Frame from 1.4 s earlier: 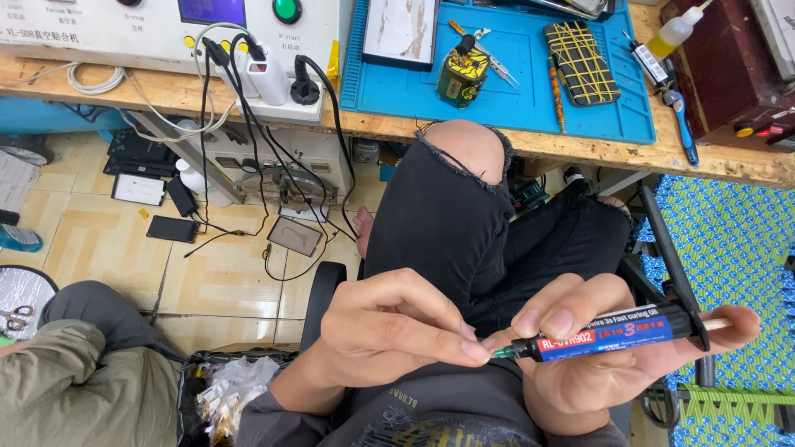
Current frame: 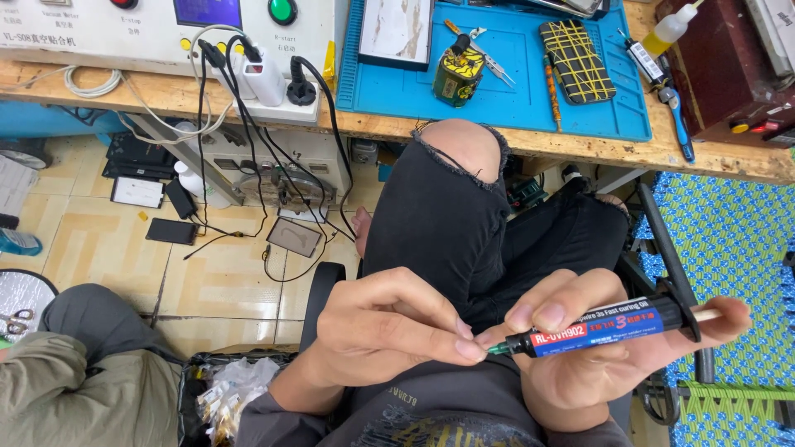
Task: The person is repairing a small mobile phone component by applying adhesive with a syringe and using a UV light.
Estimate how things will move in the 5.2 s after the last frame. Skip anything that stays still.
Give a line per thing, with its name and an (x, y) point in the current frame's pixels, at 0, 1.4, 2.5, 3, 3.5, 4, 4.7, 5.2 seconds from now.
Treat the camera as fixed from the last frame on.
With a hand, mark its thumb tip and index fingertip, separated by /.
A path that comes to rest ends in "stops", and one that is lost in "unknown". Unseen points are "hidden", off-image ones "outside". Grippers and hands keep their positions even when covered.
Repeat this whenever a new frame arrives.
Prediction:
blue-labelled adhesive syringe: (594, 327) (595, 327) (597, 333) (594, 332) (628, 279) (601, 342) (605, 357) (608, 299)
small black phone component: hidden (482, 353) (477, 352) (475, 353) (445, 322) (459, 334) (460, 343) (463, 329)
left hand: (470, 354)/(472, 343) (465, 354)/(469, 345) (465, 349)/(467, 332) (461, 347)/(465, 330) (461, 342)/(441, 300) (479, 359)/(441, 318) (474, 356)/(445, 331) (460, 333)/(452, 320)
right hand: (727, 338)/(711, 308) (692, 338)/(727, 307) (680, 357)/(735, 318) (685, 349)/(733, 307) (652, 286)/(711, 233) (587, 354)/(749, 345) (592, 364)/(748, 388) (619, 308)/(708, 256)

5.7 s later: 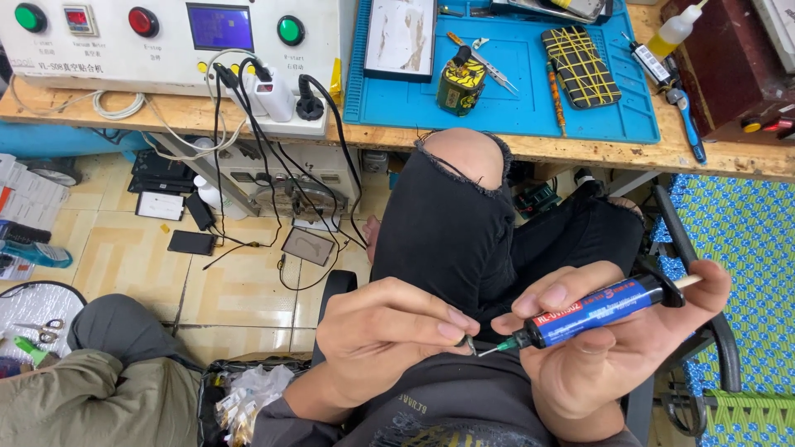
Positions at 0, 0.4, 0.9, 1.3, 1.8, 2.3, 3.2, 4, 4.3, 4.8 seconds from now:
blue-labelled adhesive syringe: (594, 310) (590, 310) (590, 314) (594, 317) (609, 329) (610, 335) (591, 331) stops
small black phone component: (466, 341) (466, 341) (466, 343) (463, 342) (461, 338) (478, 360) (482, 377) stops
left hand: (465, 344)/(454, 333) (467, 347)/(452, 333) (464, 346)/(451, 336) (457, 339)/(450, 334) (455, 336)/(448, 329) (465, 355)/(467, 350) (469, 369)/(476, 366) stops
right hand: (596, 330)/(690, 268) (586, 327)/(691, 270) (588, 337)/(688, 280) (591, 341)/(701, 283) (607, 352)/(718, 287) (613, 362)/(730, 295) (592, 359)/(695, 279) (591, 353)/(684, 280) (593, 359)/(688, 284) (591, 356)/(692, 287)

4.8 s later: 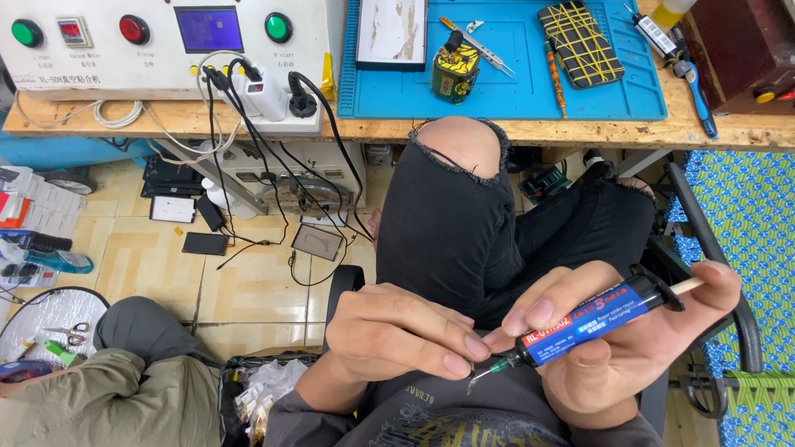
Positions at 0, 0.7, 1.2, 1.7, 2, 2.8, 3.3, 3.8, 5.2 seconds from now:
blue-labelled adhesive syringe: (586, 322) (584, 322) (590, 323) (586, 324) (587, 325) (623, 267) (608, 264) (613, 255) hidden
small black phone component: (472, 372) (472, 373) (473, 374) (471, 373) (472, 373) (445, 288) (437, 280) (415, 260) (415, 78)
left hand: (455, 365)/(463, 362) (447, 366)/(464, 364) (450, 362)/(464, 365) (450, 360)/(463, 363) (449, 360)/(462, 363) (447, 297)/(437, 272) (442, 294)/(425, 269) (400, 265)/(428, 251) (410, 83)/(415, 74)
right hand: (584, 346)/(687, 271) (586, 346)/(688, 276) (592, 346)/(695, 280) (586, 344)/(693, 284) (587, 344)/(695, 283) (633, 275)/(712, 222) (615, 274)/(702, 219) (622, 263)/(700, 213) (452, 83)/(467, 5)

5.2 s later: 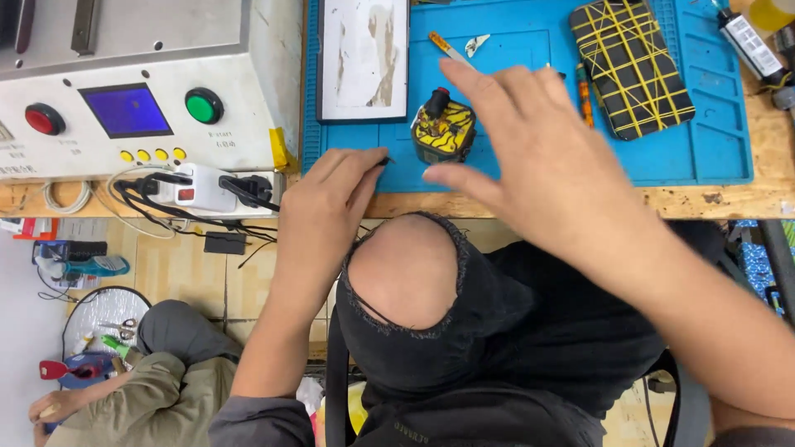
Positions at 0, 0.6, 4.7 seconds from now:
yellow and black UV lamp: (443, 129) (431, 141) (400, 136)
left hand: (377, 169)/(383, 155) (375, 186)/(381, 152) (415, 195)/(389, 127)
right hand: (431, 176)/(448, 61) (428, 175)/(453, 107) outside

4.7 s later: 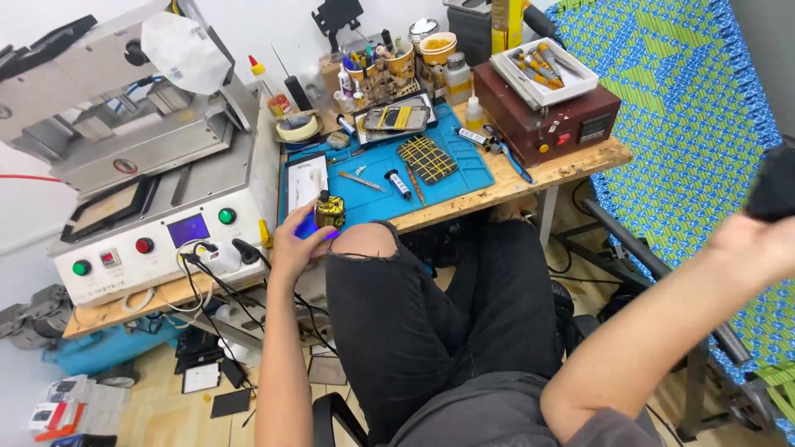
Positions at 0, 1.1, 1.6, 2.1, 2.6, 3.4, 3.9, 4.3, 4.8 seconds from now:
black smartphone: (773, 184) (397, 238) (397, 239) (393, 247) (397, 245) (397, 250) (397, 259) (399, 269) (397, 271)
right hand: outside (408, 259)/(409, 196) (423, 252)/(405, 201) (422, 255)/(398, 206) (425, 254)/(400, 205) (427, 262)/(402, 210) (428, 282)/(408, 216) (405, 324)/(404, 226) (407, 323)/(403, 234)

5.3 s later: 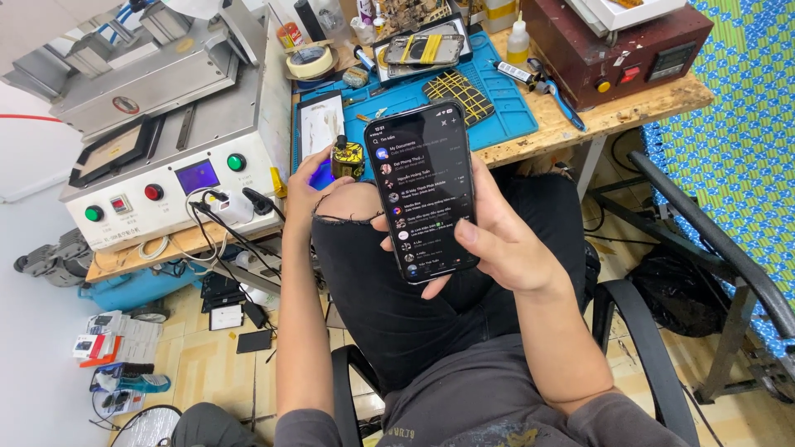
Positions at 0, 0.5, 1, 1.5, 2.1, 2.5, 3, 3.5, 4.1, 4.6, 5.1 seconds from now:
black smartphone: (424, 194) (418, 199) (419, 204) (419, 204) (418, 205) (417, 203) (421, 194) (422, 194) (419, 190) (436, 167) (428, 173)
right hand: (456, 228)/(432, 149) (471, 221)/(422, 154) (474, 226)/(424, 157) (471, 228)/(421, 168) (472, 228)/(425, 157) (470, 224)/(420, 163) (430, 259)/(426, 159) (415, 275)/(428, 152) (427, 249)/(434, 143) (424, 225)/(444, 130) (415, 233)/(443, 131)

